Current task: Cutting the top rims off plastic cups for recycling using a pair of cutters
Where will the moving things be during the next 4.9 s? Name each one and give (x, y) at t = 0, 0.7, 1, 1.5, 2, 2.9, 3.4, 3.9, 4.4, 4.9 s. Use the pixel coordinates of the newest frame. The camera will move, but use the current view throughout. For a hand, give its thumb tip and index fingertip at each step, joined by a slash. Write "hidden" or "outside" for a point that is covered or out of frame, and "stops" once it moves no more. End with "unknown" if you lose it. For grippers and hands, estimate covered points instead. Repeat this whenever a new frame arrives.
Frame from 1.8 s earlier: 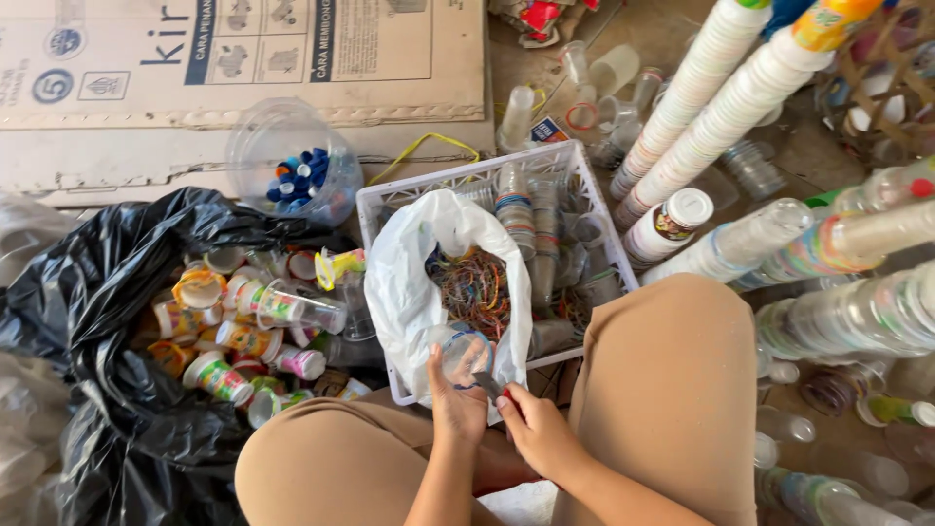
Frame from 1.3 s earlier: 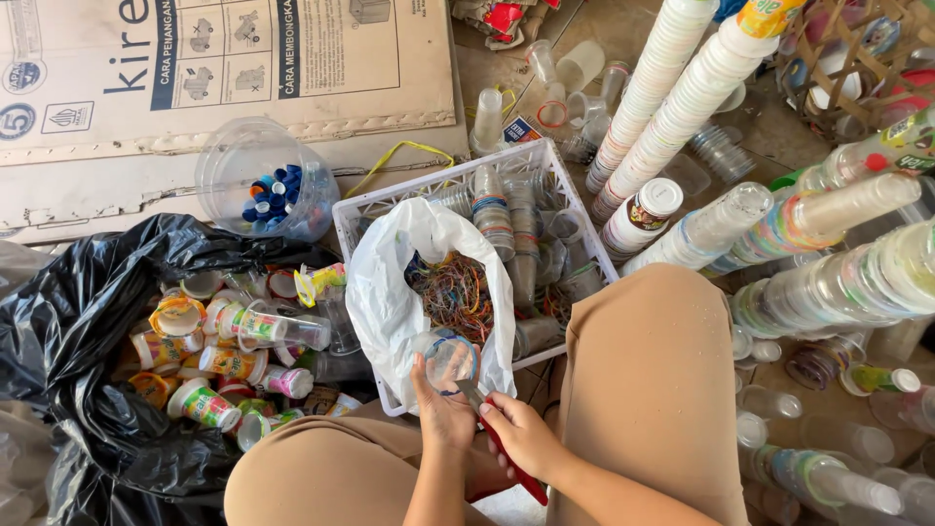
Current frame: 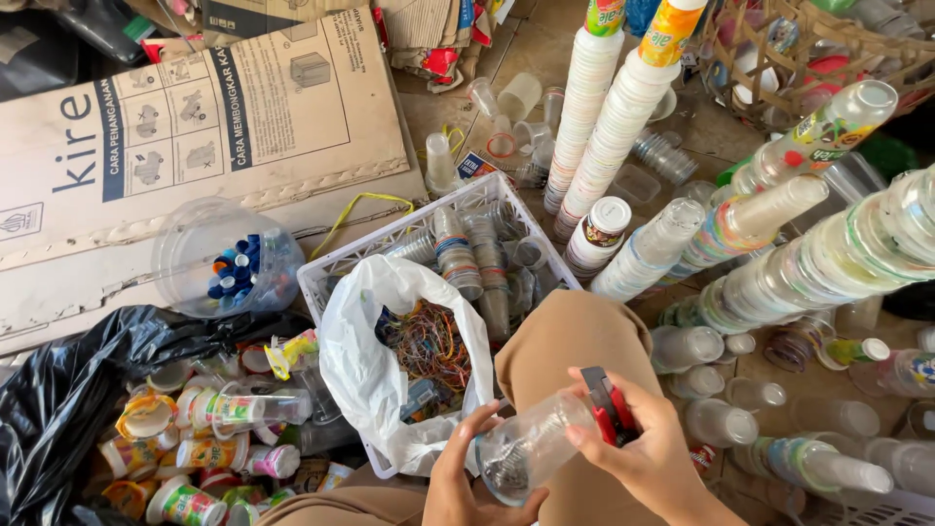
red-handled cutter: (608, 406) (699, 208) (714, 197) (599, 270) (619, 302) (617, 330) (607, 333) (596, 333) (621, 345) (620, 350)
clear plastic cup: (535, 444) (670, 237) (667, 228) (644, 249) stops
short stack of clear plastic cups: (495, 376) (495, 376) (495, 376) (495, 376) (495, 376) (472, 384) (487, 380) (492, 356) (499, 390) (496, 381)
left hand: (544, 487)/(467, 419) (422, 410)/(415, 390) (415, 409)/(420, 432) (522, 401)/(507, 380) (486, 394)/(482, 395) (496, 397)/(491, 383) (491, 389)/(485, 375) (487, 373)/(473, 351) (495, 406)/(467, 345) (480, 403)/(448, 349)
right hand: (575, 439)/(573, 382) (678, 225)/(713, 220) (684, 224)/(725, 224) (564, 270)/(567, 238) (587, 300)/(582, 277) (587, 342)/(584, 316) (575, 352)/(569, 320) (565, 347)/(561, 322) (572, 326)/(592, 352) (578, 322)/(594, 345)

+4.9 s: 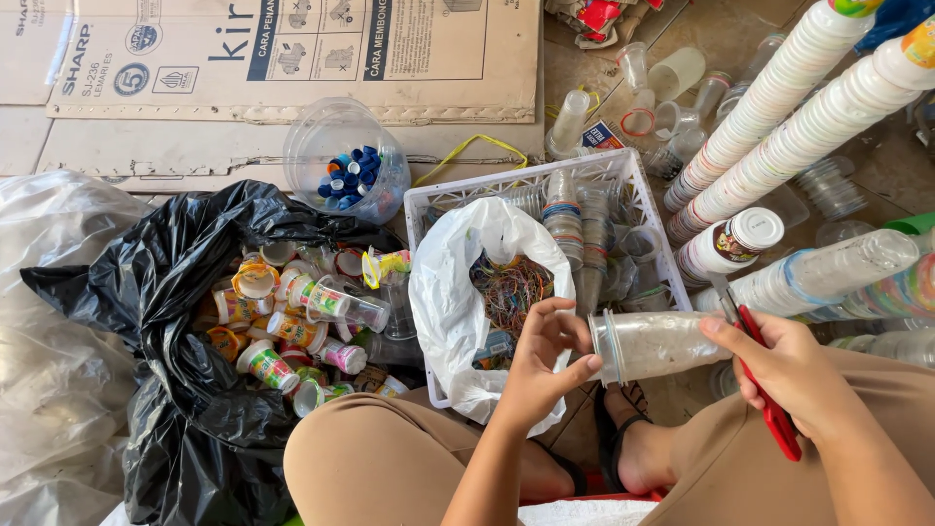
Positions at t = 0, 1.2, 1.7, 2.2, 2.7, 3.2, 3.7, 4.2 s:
red-handled cutter: (757, 365) (742, 354) (744, 344) (731, 343) (708, 352) (749, 365) (700, 352) (617, 334)
short stack of clear plastic cups: (660, 345) (657, 353) (613, 335) (635, 336) (649, 368) (556, 307) (595, 386) (619, 393)
left hand: (597, 365)/(576, 305) (587, 343)/(600, 328) (569, 330)/(555, 317) (600, 365)/(584, 304) (634, 397)/(627, 330) (500, 320)/(527, 301) (537, 332)/(602, 343) (512, 355)/(555, 299)
right hand: (717, 323)/(723, 352) (705, 324)/(714, 356) (705, 339)/(711, 334) (687, 357)/(700, 321) (677, 366)/(676, 353) (699, 344)/(698, 293) (659, 330)/(648, 312) (580, 356)/(598, 345)

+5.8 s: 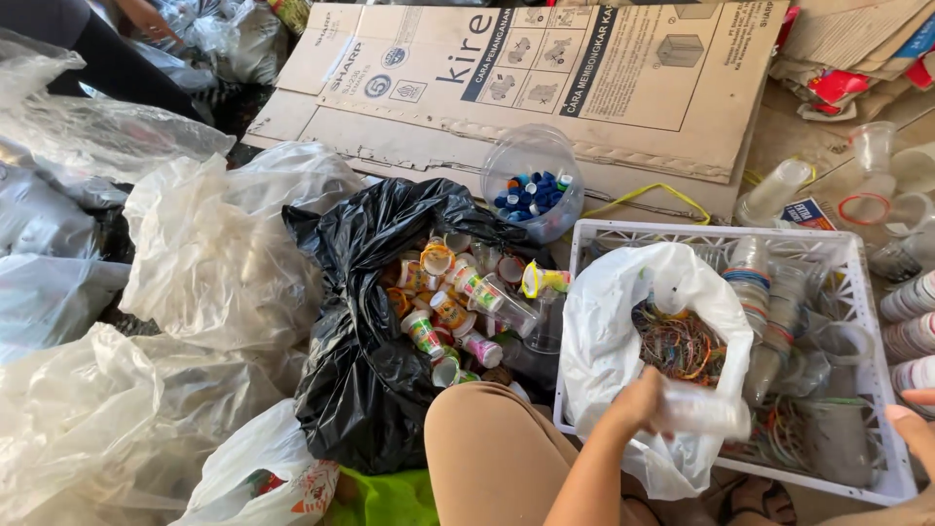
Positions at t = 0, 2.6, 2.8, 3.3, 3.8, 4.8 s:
red-handled cutter: hidden (898, 437) (894, 420) (879, 489) (839, 478) (811, 433)
short stack of clear plastic cups: (698, 411) hidden (394, 283) (742, 372) (728, 389) hidden
left hand: (654, 379)/(665, 400) (250, 379)/(214, 346) (378, 243)/(356, 179) (686, 341)/(693, 297) (759, 426)/(719, 343) (780, 453)/(773, 394)
right hand: (902, 418)/(907, 400) (852, 404)/(849, 391) (849, 402)/(855, 391) (861, 416)/(834, 390) (795, 426)/(800, 412) (768, 427)/(782, 423)

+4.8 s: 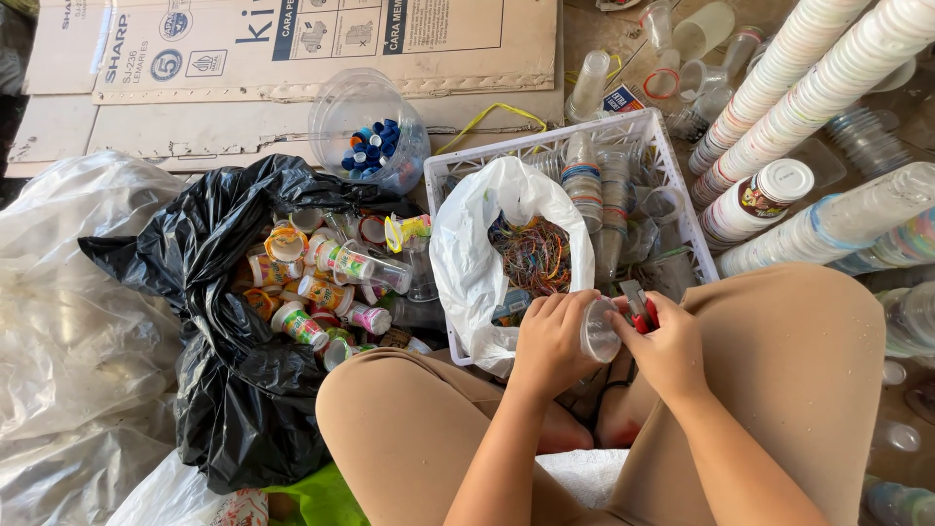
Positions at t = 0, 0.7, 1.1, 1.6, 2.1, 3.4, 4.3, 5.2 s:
red-handled cutter: (641, 310) (622, 311) (634, 303) (621, 314) (624, 314) (622, 316) (640, 333) (641, 322)
clear plastic cup: (600, 330) (602, 326) (607, 334) (602, 327) (601, 335) (595, 341) (564, 323) (587, 299)
left hand: (618, 337)/(599, 289) (623, 336)/(592, 295) (640, 365)/(608, 289) (629, 356)/(597, 298) (623, 369)/(601, 308) (606, 377)/(584, 316) (580, 353)/(563, 299) (307, 416)/(321, 427)
right hand: (610, 317)/(619, 310) (617, 322)/(622, 306) (608, 316)/(620, 311) (606, 317)/(617, 305) (597, 320)/(608, 320) (596, 319)/(605, 318) (597, 306)/(601, 297) (615, 297)/(619, 294)

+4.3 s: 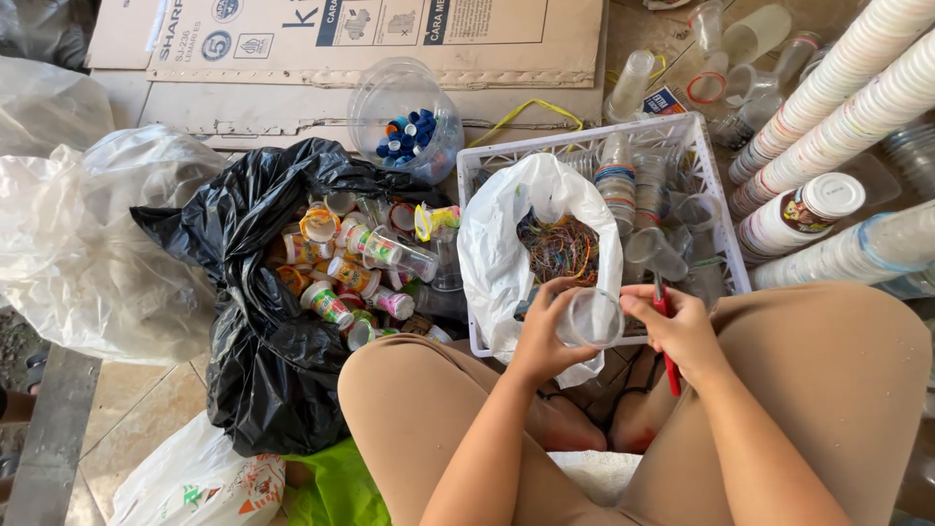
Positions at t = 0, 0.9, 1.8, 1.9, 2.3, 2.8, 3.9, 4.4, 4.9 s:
red-handled cutter: (666, 333) (668, 322) (661, 326) (660, 327) (659, 330) (662, 328) (656, 337) (680, 351) (681, 352)
clear plastic cup: (589, 317) (614, 295) (601, 280) (598, 280) (600, 284) (600, 288) (597, 294) (626, 277) (626, 278)
left hand: (603, 348)/(590, 292) (327, 389)/(339, 401) (580, 306)/(574, 297) (577, 306)/(572, 300) (585, 309)/(573, 305) (589, 310)/(575, 307) (581, 320)/(570, 316) (597, 309)/(588, 302) (596, 309)/(587, 304)
right hand: (624, 302)/(628, 293) (643, 295)/(647, 292) (629, 299)/(639, 293) (629, 300)/(637, 290) (628, 302)/(636, 293) (632, 303)/(638, 290) (634, 310)/(637, 300) (666, 287)/(665, 276) (667, 287)/(666, 280)

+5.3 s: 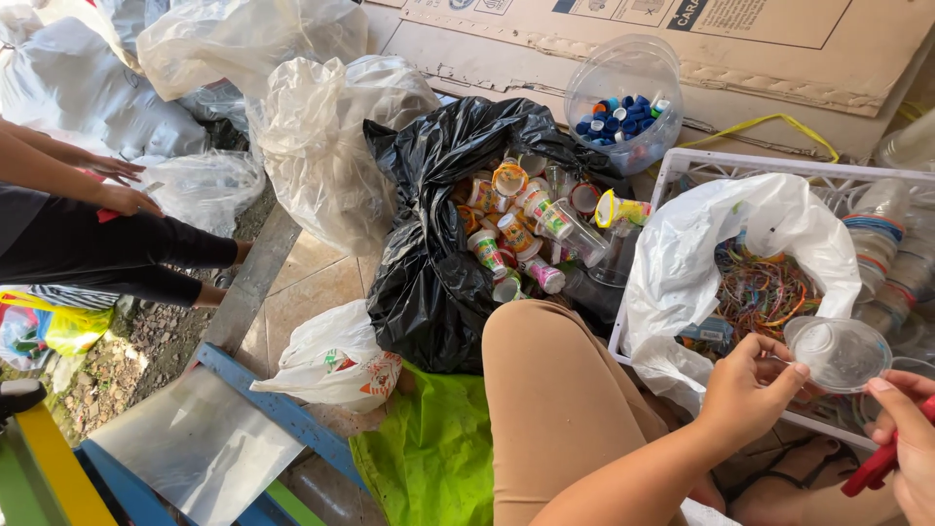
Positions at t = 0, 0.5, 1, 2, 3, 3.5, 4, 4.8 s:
red-handled cutter: (885, 456) (898, 446) (899, 440) (850, 439) (848, 457) (881, 449) (874, 438) (818, 446)
clear plastic cup: (839, 354) (840, 355) (838, 355) (825, 341) (823, 340) (839, 356) (798, 362) (762, 319)
left hand: (800, 373)/(786, 361) (799, 374)/(786, 363) (793, 369)/(781, 360) (794, 361)/(778, 352) (812, 378)/(798, 383) (805, 378)/(788, 374) (743, 330)/(791, 372) (752, 340)/(741, 323)
right hand: (884, 388)/(888, 374) (886, 391)/(885, 384) (881, 395)/(878, 388) (878, 386)/(861, 383) (880, 395)/(827, 386) (883, 392)/(884, 388) (833, 403)/(843, 401) (813, 396)/(805, 386)

